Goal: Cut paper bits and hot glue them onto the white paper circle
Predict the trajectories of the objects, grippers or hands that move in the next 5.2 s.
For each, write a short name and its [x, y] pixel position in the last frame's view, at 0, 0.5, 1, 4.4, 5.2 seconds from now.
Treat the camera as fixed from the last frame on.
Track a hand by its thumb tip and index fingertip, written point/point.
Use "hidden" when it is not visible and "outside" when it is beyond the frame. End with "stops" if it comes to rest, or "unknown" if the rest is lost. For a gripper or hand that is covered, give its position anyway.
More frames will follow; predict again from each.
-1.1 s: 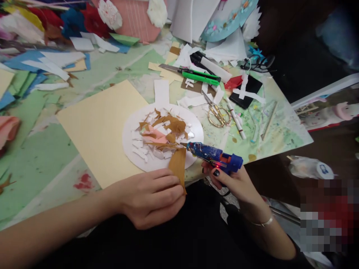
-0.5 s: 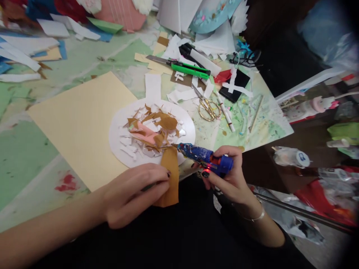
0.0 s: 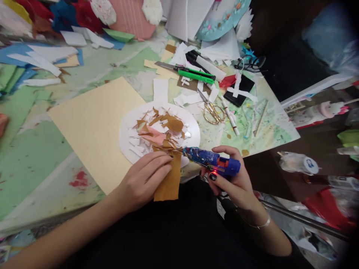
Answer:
blue hot glue gun: [213, 161] [214, 152] [210, 149] [163, 89] [170, 119]
brown paper strip: [170, 176] [163, 134] [160, 127] [156, 125] [156, 125]
left hand: [163, 174]/[173, 169] [163, 143]/[163, 139] [171, 145]/[174, 143] [181, 111]/[181, 119] [181, 156]/[180, 157]
right hand: [213, 175]/[218, 152] [212, 164]/[214, 147] [210, 160]/[212, 145] unknown

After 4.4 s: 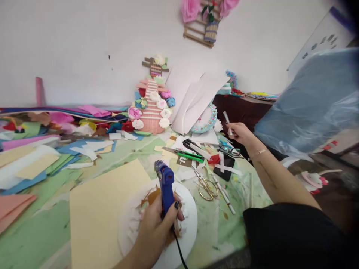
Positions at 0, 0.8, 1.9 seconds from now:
blue hot glue gun: [166, 182] [170, 209] [174, 226]
left hand: [178, 202]/[177, 204] [176, 251]/[175, 252] [180, 268]/[175, 266]

